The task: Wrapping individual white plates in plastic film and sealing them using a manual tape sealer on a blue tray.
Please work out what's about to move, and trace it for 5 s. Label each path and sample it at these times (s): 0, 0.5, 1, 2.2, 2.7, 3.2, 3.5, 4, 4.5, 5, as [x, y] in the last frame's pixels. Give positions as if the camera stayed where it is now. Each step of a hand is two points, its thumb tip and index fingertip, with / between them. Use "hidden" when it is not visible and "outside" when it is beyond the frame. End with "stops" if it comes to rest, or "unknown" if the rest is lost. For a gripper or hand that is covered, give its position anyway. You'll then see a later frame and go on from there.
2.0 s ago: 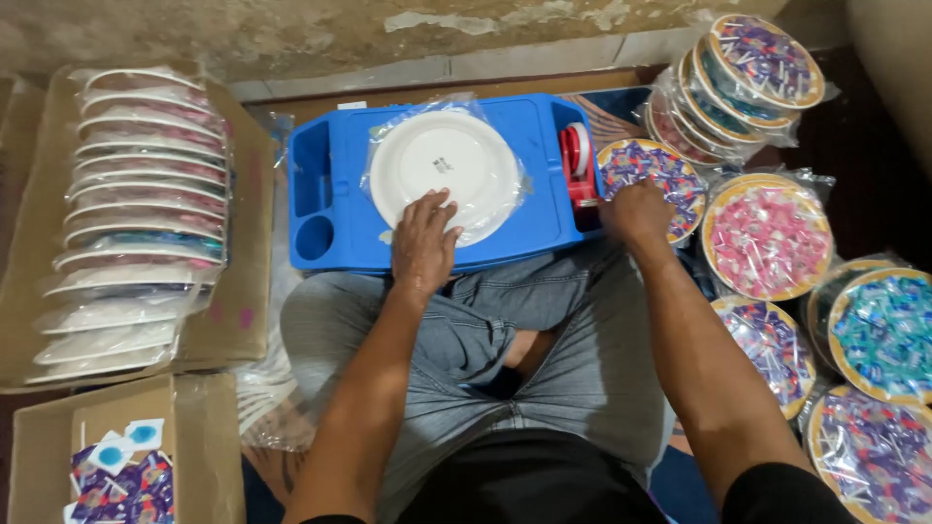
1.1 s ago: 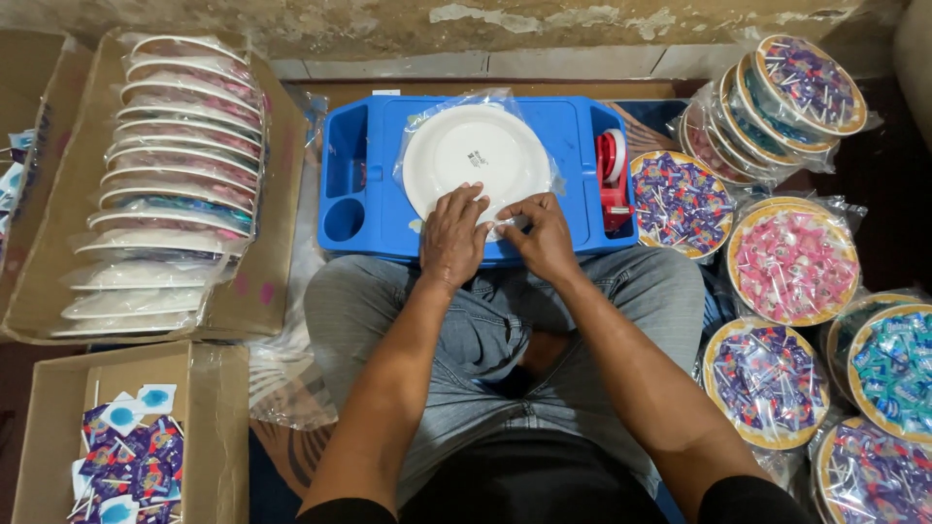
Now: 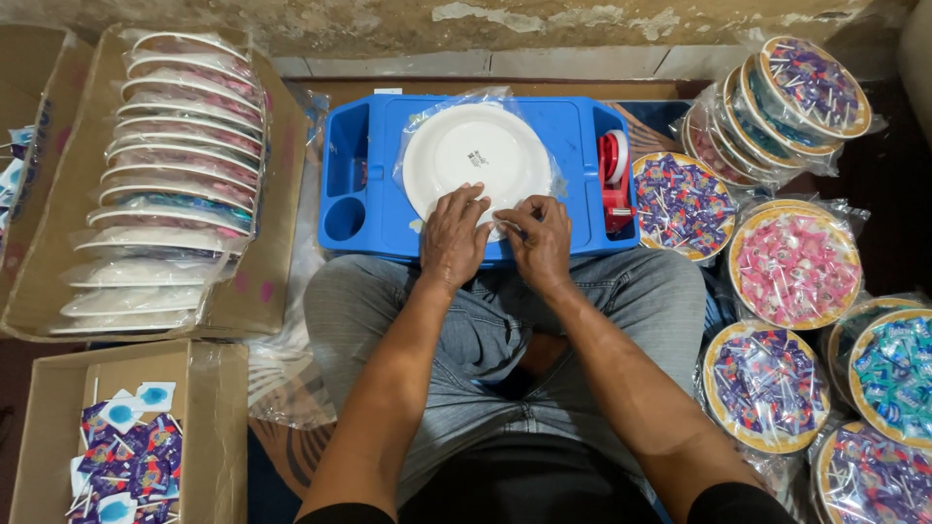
left hand: [492, 223]/[488, 203] [489, 225]/[488, 196] [490, 225]/[487, 201] [495, 234]/[511, 213] [427, 212]/[441, 181] [469, 250]/[468, 239] [469, 246]/[460, 229] [467, 234]/[471, 226] [484, 227]/[481, 229] [493, 239]/[488, 237]
right hand: [500, 225]/[498, 218] [499, 227]/[490, 200] [497, 216]/[496, 205] [541, 184]/[535, 149] [536, 202]/[513, 165] [503, 250]/[506, 232] [505, 239]/[511, 237] [531, 211]/[527, 213] [516, 245]/[515, 217] [507, 233]/[510, 236]

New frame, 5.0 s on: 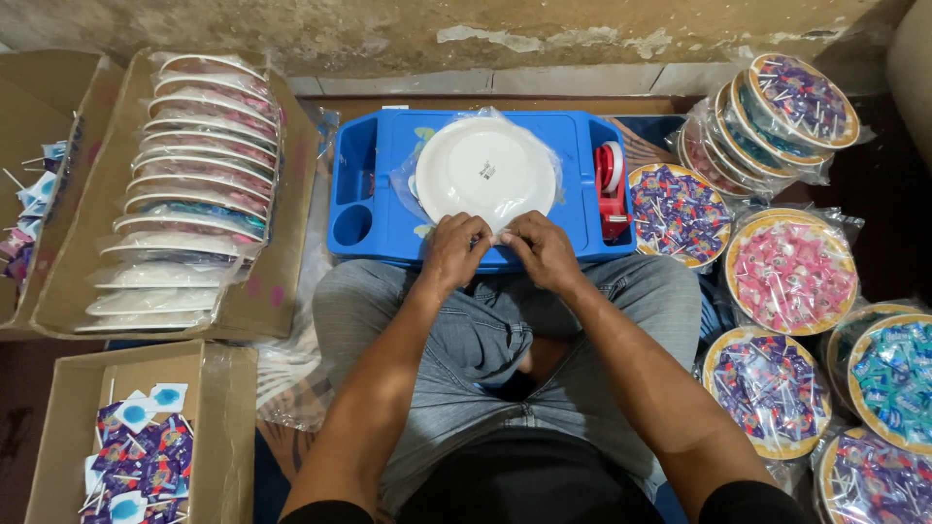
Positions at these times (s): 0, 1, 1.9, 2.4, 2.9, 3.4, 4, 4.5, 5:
left hand: [491, 244]/[486, 242] [490, 232]/[481, 211] [492, 215]/[477, 207] [495, 218]/[471, 183] [495, 215]/[472, 181] [492, 214]/[469, 180] stops
right hand: [503, 237]/[506, 241] [507, 228]/[515, 242] [512, 225]/[517, 230] [638, 209]/[636, 210] [625, 206]/[632, 215] [631, 226]/[649, 222] [513, 221]/[509, 219] [497, 223]/[499, 214] [497, 219]/[521, 204]

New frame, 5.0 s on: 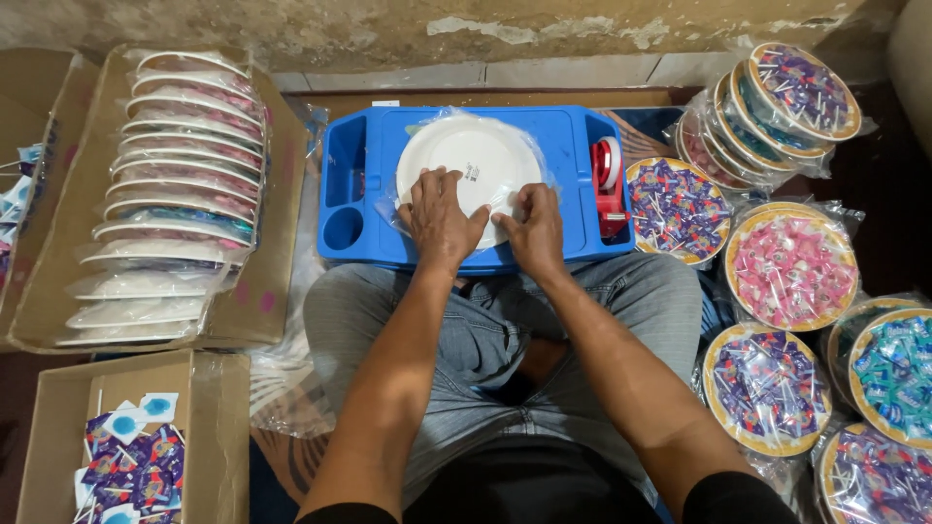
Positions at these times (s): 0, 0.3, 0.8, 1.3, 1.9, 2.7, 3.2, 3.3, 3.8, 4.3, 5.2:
left hand: [485, 210]/[461, 178] [484, 209]/[461, 179] [470, 205]/[457, 178] [478, 223]/[490, 195] [493, 228]/[512, 213] [471, 218]/[489, 210] [493, 250]/[489, 212] [494, 250]/[488, 211] [488, 233]/[486, 223] [484, 221]/[479, 223] [475, 230]/[487, 209]
right hand: [496, 216]/[521, 200] [494, 218]/[494, 208] [503, 213]/[485, 197] [534, 188]/[511, 169] [555, 207]/[545, 181] [519, 237]/[513, 227] [517, 235]/[506, 222] [513, 233]/[502, 219] [514, 230]/[497, 213] [519, 245]/[495, 225] [521, 249]/[500, 210]

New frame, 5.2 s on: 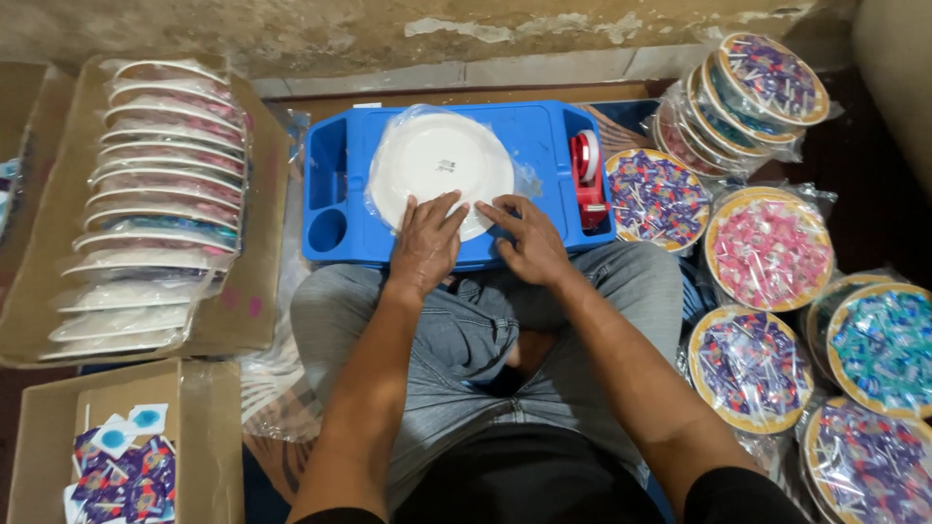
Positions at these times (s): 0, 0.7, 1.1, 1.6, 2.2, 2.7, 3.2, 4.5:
right hand: [502, 245]/[479, 207] [535, 243]/[521, 233] [592, 209]/[588, 205] [595, 196]/[594, 199] [597, 216]/[603, 223] [620, 207]/[618, 207] [477, 218]/[473, 217] [469, 208]/[491, 186]

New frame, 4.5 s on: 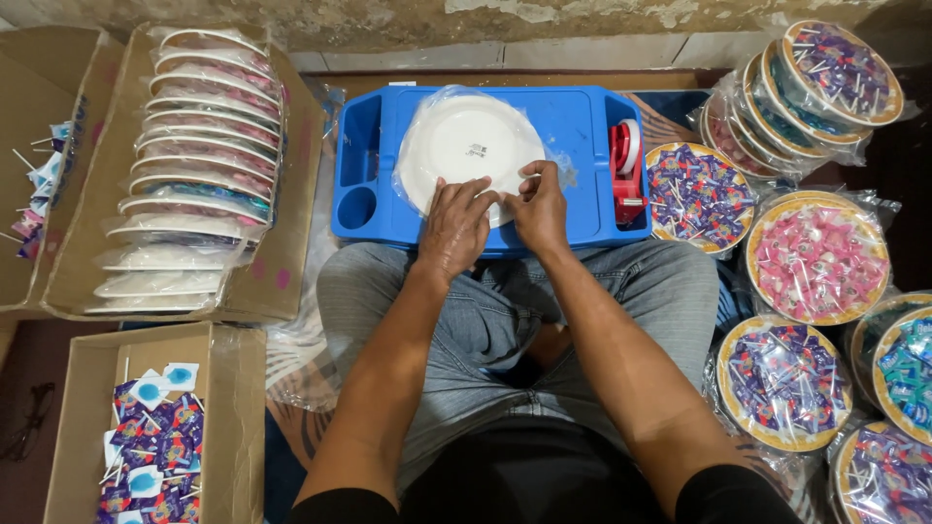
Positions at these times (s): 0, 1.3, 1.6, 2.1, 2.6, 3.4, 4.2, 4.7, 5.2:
white plate wrapped in clear plastic: [472, 160] [462, 162] [463, 164] [461, 164] [461, 176] stops
left hand: [484, 214]/[495, 198] [493, 201]/[484, 183] [495, 204]/[483, 191] [492, 207]/[484, 193] [479, 212]/[471, 178] [393, 171]/[394, 166] [402, 184]/[400, 175] [402, 178]/[391, 174] [401, 182]/[398, 180]
right hand: [501, 194]/[526, 173] [502, 248]/[503, 245] [507, 255]/[507, 245] [505, 257]/[507, 248] [521, 241]/[523, 234] [546, 204]/[549, 185] [560, 187]/[552, 176] stops

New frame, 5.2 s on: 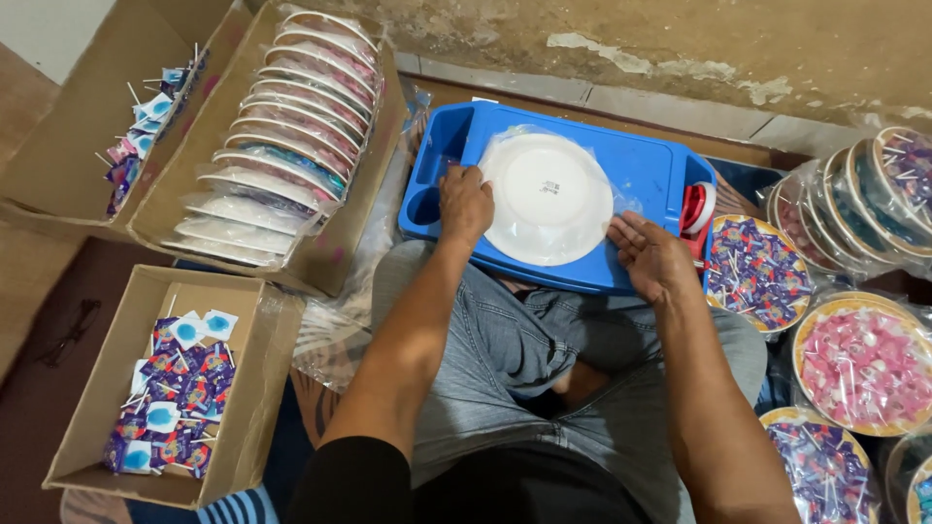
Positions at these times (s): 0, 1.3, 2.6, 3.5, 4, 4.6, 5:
white plate wrapped in clear plastic: [546, 196] [534, 183] [212, 188] [210, 180] [217, 180] [219, 191] [243, 191]
left hand: [487, 183]/[482, 181] [450, 177]/[444, 171] [113, 172]/[129, 175] [141, 149]/[211, 184] [172, 155]/[224, 195] [206, 179]/[211, 207] [222, 184]/[171, 169]
right hand: [640, 221]/[628, 213] [602, 190]/[594, 173] [285, 220]/[284, 202] [270, 210]/[243, 191] [269, 210]/[239, 185] [296, 215]/[252, 195] [341, 213]/[312, 181]

